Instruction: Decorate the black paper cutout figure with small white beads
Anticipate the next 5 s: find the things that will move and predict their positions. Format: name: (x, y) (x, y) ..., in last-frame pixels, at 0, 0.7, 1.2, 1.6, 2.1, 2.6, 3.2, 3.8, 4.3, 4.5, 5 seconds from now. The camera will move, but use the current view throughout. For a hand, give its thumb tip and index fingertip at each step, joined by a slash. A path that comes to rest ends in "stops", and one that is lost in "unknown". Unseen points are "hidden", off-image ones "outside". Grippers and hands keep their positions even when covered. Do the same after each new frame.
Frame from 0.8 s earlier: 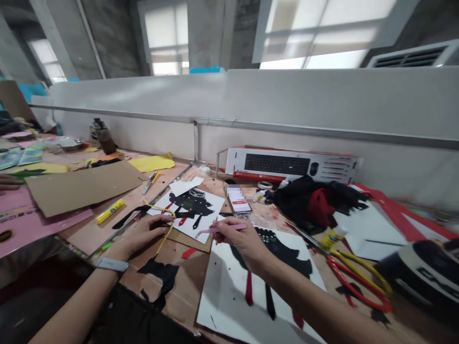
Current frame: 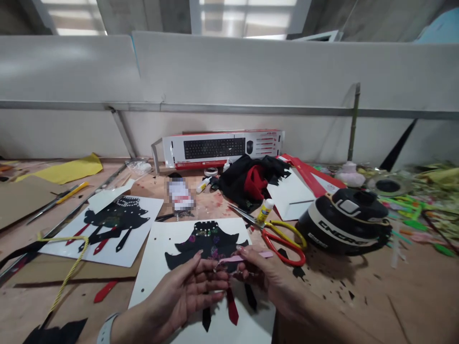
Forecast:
pink tweezers: (244, 257) (244, 261) (245, 265) (248, 270) (260, 284) (257, 294) (251, 274) (255, 273) (255, 279) (254, 279) (250, 285)
left hand: (203, 253)/(221, 265) (210, 266)/(219, 276) (215, 276)/(220, 284) (218, 279)/(219, 288) (210, 265)/(223, 273) (212, 269)/(223, 278) (210, 269)/(222, 281) (209, 273)/(221, 281) (215, 277)/(221, 271) stops
right hand: (239, 248)/(243, 257) (237, 251)/(238, 264) (238, 256)/(239, 267) (238, 261)/(237, 271) (242, 287)/(236, 278) (236, 298)/(225, 288) (237, 278)/(235, 276) (239, 277)/(237, 272) (240, 282)/(236, 278) (240, 280)/(236, 276) (236, 287)/(231, 280)

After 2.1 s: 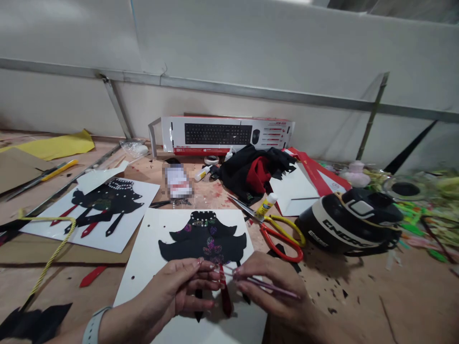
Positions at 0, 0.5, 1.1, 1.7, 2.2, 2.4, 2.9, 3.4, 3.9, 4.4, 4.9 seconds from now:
pink tweezers: (261, 284) (257, 294) (250, 271) (254, 271) (255, 277) (253, 277) (249, 283) (248, 286) (248, 283) (257, 257) (248, 255)
left hand: (207, 258)/(219, 267) (209, 263)/(219, 272) (206, 263)/(217, 275) (205, 267)/(217, 275) (211, 271)/(217, 264) (213, 271)/(219, 263) (212, 273)/(220, 263) (211, 278)/(218, 265) (211, 277)/(218, 265) (209, 270)/(209, 255) (218, 299)/(219, 309)
right hand: (240, 285)/(235, 276) (233, 295)/(222, 286) (235, 273)/(232, 271) (238, 273)/(236, 268) (238, 279)/(234, 274) (238, 276)/(234, 272) (234, 284)/(229, 277) (234, 288)/(227, 279) (235, 284)/(228, 279) (242, 256)/(240, 252) (233, 255)/(232, 252)

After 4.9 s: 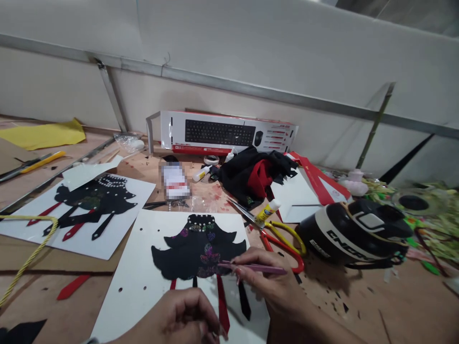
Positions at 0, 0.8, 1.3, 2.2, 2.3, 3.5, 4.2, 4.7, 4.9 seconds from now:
pink tweezers: (250, 268) (250, 291) (250, 294) (249, 294) (248, 293) (247, 280) (256, 290) (259, 293) (260, 293)
left hand: (217, 319)/(216, 328) outside outside outside outside (226, 304)/(227, 303) (218, 288)/(224, 310) (215, 286)/(223, 308) (215, 286)/(225, 305)
right hand: (234, 266)/(233, 262) (234, 291)/(228, 286) (235, 292)/(229, 289) (232, 291)/(224, 279) (232, 290)/(227, 280) (237, 274)/(239, 277) (239, 284)/(239, 283) (241, 288)/(242, 284) (243, 286)/(244, 283)

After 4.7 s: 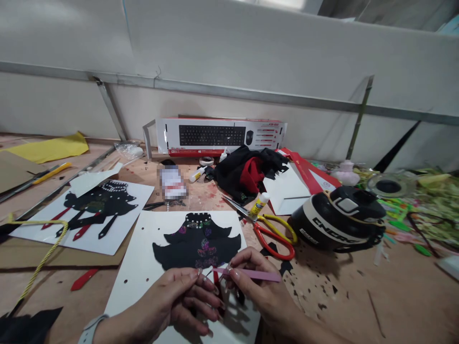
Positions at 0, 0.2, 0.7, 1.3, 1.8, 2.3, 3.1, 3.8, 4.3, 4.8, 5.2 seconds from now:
pink tweezers: (245, 273) (247, 273) (249, 296) (245, 277) (243, 269) (242, 267) (242, 268) (241, 269) (255, 245) (237, 213) (234, 214)
left hand: (206, 267)/(215, 288) (205, 267)/(217, 286) (207, 269)/(212, 284) (208, 272)/(215, 287) (210, 272)/(215, 287) (209, 273)/(215, 289) (207, 273)/(217, 289) (207, 273)/(217, 290) (203, 270)/(214, 275) (199, 284)/(206, 283) (196, 234)/(206, 232)
right hand: (229, 269)/(232, 268) (231, 268)/(234, 267) (234, 292)/(230, 288) (230, 275)/(233, 273) (231, 266)/(232, 265) (230, 264)/(231, 262) (230, 264)/(231, 263) (230, 266)/(231, 263) (240, 240)/(242, 239) (225, 210)/(228, 211) (222, 210)/(225, 211)

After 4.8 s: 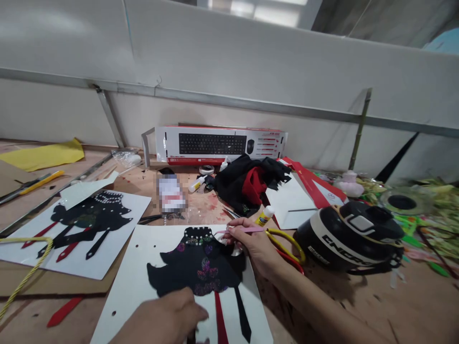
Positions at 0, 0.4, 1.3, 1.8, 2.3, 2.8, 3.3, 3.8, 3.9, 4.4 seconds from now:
left hand: (198, 320)/(206, 316) (195, 253)/(206, 250) (189, 254)/(209, 244) (189, 253)/(210, 243) (195, 256)/(208, 243) (196, 256)/(209, 243) (198, 257)/(210, 242) stops

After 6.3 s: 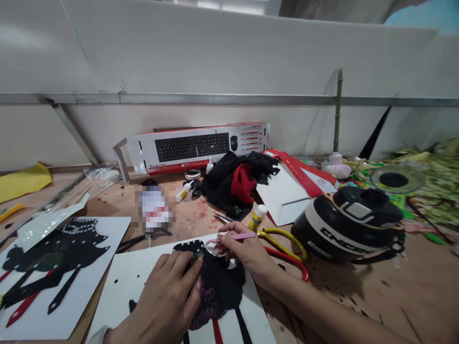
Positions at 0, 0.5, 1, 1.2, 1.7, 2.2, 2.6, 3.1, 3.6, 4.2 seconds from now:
pink tweezers: (232, 238) (231, 239) (228, 242) (230, 239) (229, 241) (235, 236) (240, 236) (232, 286) (260, 329) (261, 318)
left hand: (194, 277)/(205, 258) (195, 278)/(206, 259) (196, 281)/(204, 264) (197, 281)/(204, 265) (197, 282)/(203, 265) (191, 273)/(200, 254) (139, 241)/(149, 225) (99, 244)/(110, 227) (83, 246)/(83, 238) (68, 248)/(68, 238)
right hand: (217, 233)/(222, 232) (216, 233)/(222, 235) (212, 238)/(220, 239) (215, 235)/(222, 237) (213, 236)/(221, 235) (219, 230)/(226, 231) (223, 230)/(227, 232) (215, 280)/(213, 273) (238, 323)/(229, 315) (237, 309)/(229, 302)

